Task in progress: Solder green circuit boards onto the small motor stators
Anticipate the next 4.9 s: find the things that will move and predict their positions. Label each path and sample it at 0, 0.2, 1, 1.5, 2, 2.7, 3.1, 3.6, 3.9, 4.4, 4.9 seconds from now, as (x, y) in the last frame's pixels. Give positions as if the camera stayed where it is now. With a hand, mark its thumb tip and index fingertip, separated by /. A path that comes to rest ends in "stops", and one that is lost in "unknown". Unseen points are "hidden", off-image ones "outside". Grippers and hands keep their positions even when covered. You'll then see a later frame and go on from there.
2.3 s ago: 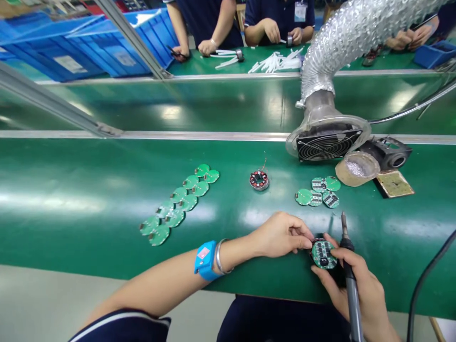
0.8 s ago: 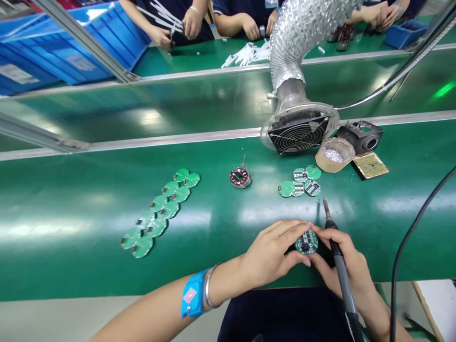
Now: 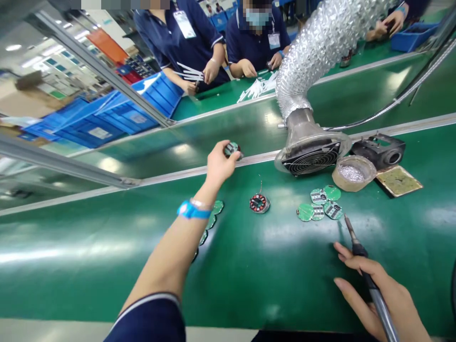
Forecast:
soldering iron: (372, 285) (370, 280) (334, 287) (364, 297) (363, 288) (374, 297) (363, 297) (363, 290) (364, 289) (416, 330) outside
stator with attached green circuit board: (232, 150) (238, 144) (195, 178) stops
small copper-wound motor stator: (259, 203) (259, 203) (311, 253) (329, 266) (329, 264) (327, 265) (326, 265) (327, 264) (326, 260) (329, 262) (329, 263)
round green circuit board: (305, 212) (305, 212) (305, 212) (305, 212) (304, 215) (341, 272) (332, 267) (331, 266) (329, 266) (333, 267) (333, 267)
left hand: (239, 156)/(231, 144) (245, 148)/(234, 137) (299, 251)/(290, 245) (327, 267)/(313, 259) (305, 221)/(304, 210) (302, 236)/(306, 231) (317, 263)/(319, 261) (324, 275)/(321, 274) (326, 275)/(323, 275) (323, 272)/(324, 277) (321, 272)/(323, 276)
right hand: (342, 282)/(346, 266) (341, 281)/(344, 265) (313, 264)/(316, 252) (337, 280)/(334, 261) (342, 281)/(335, 260) (348, 281)/(335, 267) (344, 280)/(325, 265) (342, 281)/(326, 260) (342, 272)/(332, 264) (381, 305)/(361, 280) outside/(359, 333)

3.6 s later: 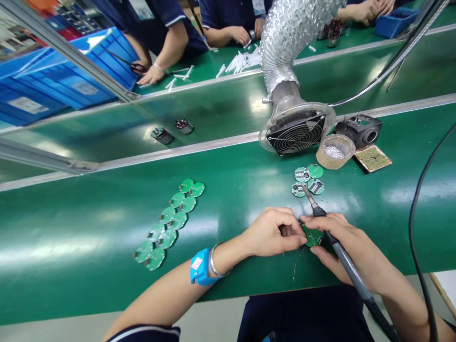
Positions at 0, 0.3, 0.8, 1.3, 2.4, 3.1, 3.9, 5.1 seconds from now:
soldering iron: (338, 249) (340, 247) (379, 269) (360, 310) (350, 270) (350, 272) (384, 317) (347, 265)
left hand: (306, 242)/(303, 242) (308, 241)/(304, 242) (304, 240)/(306, 244) (303, 240)/(304, 243) (300, 239)/(304, 239) (310, 248)/(308, 247) (303, 245)/(308, 250) (300, 254)/(311, 255)
right hand: (321, 245)/(308, 227) (322, 237)/(313, 229) (352, 258)/(338, 236) (353, 298)/(334, 281) (329, 254)/(321, 245) (321, 248)/(319, 251) (373, 307)/(355, 285) (323, 248)/(314, 239)

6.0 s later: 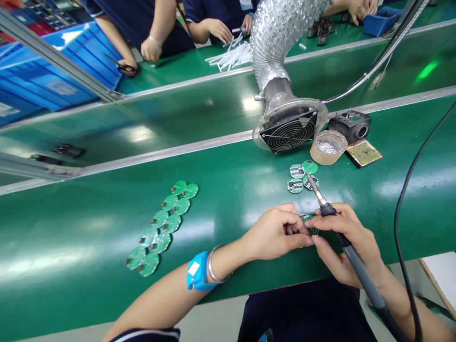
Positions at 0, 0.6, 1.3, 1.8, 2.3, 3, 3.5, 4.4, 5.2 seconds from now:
soldering iron: (347, 246) (334, 248) (373, 252) (371, 257) (393, 199) (345, 236) (334, 239) (339, 230) (324, 244)
round green circuit board: (310, 225) (305, 223) (307, 223) (307, 223) (308, 222) (301, 221) (302, 220) (305, 219) (304, 223)
left hand: (314, 243)/(307, 240) (300, 223)/(298, 224) (298, 222)/(297, 225) (298, 222)/(298, 226) (298, 221)/(297, 227) (299, 231)/(298, 220) (296, 229)/(296, 221) (298, 229)/(300, 213) (309, 235)/(311, 213)
right hand: (321, 236)/(316, 228) (314, 229)/(302, 224) (351, 246)/(336, 239) (348, 249)/(333, 240) (364, 191)/(360, 179) (312, 221)/(310, 224) (310, 228)/(302, 223) (310, 230)/(311, 215) (306, 234)/(311, 215)

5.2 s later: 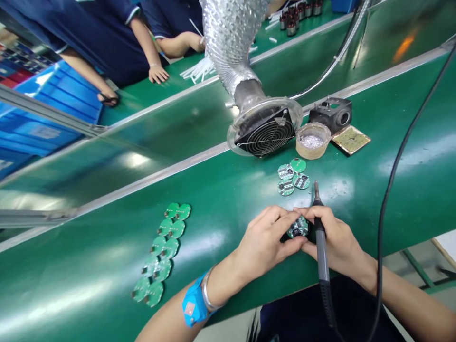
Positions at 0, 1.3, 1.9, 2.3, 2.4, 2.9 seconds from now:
soldering iron: (321, 245) (331, 257) (330, 243) (329, 240) (329, 241) (326, 243)
small copper-wound motor stator: (297, 229) (295, 229) (291, 229) (287, 233) stops
round green circuit board: (298, 226) (294, 226) (291, 228) (286, 231) stops
left hand: (305, 238)/(303, 215) (311, 240)/(301, 212) (294, 216)/(288, 226) (289, 225)/(289, 218) (286, 226)/(291, 222) (297, 251)/(296, 223)

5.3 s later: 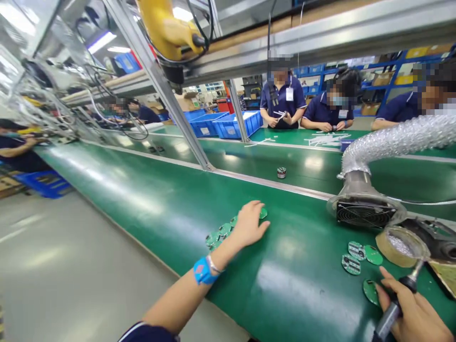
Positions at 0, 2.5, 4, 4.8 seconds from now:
soldering iron: (398, 306) outside outside outside
round green circuit board: (372, 292) (395, 289) stops
small copper-wound motor stator: hidden (273, 165) (360, 312) (361, 317)
strip of five green circuit boards: (241, 228) (409, 327) (291, 251) (291, 251)
left hand: (266, 225)/(263, 209) (280, 168)/(275, 162) (342, 312)/(372, 301) (322, 262)/(322, 265)
right hand: (372, 292)/(378, 280) (429, 298)/(450, 298) outside/(395, 326) outside/(371, 324)

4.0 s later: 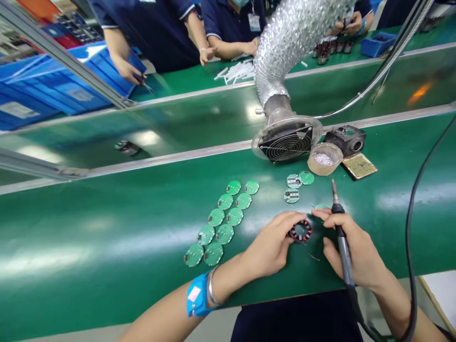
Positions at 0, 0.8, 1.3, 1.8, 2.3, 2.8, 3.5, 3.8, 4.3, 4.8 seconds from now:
soldering iron: (343, 242) (324, 245) (336, 216) (332, 224) (327, 235) (329, 247) (361, 293) (359, 292) (353, 262) (336, 254)
round green circuit board: (321, 209) (321, 209) (323, 211) (314, 221) (301, 236) (302, 236) (303, 234) stops
left hand: (290, 238)/(308, 218) (261, 212)/(262, 215) (289, 231)/(291, 230) (292, 229)/(290, 228) (303, 242)/(300, 240) (303, 242)/(301, 242) (297, 240)/(299, 244) (297, 240)/(299, 244) (296, 239)/(299, 242) (306, 247)/(301, 246)
right hand: (329, 237)/(325, 226) (313, 245)/(309, 235) (318, 219)/(327, 207) unknown

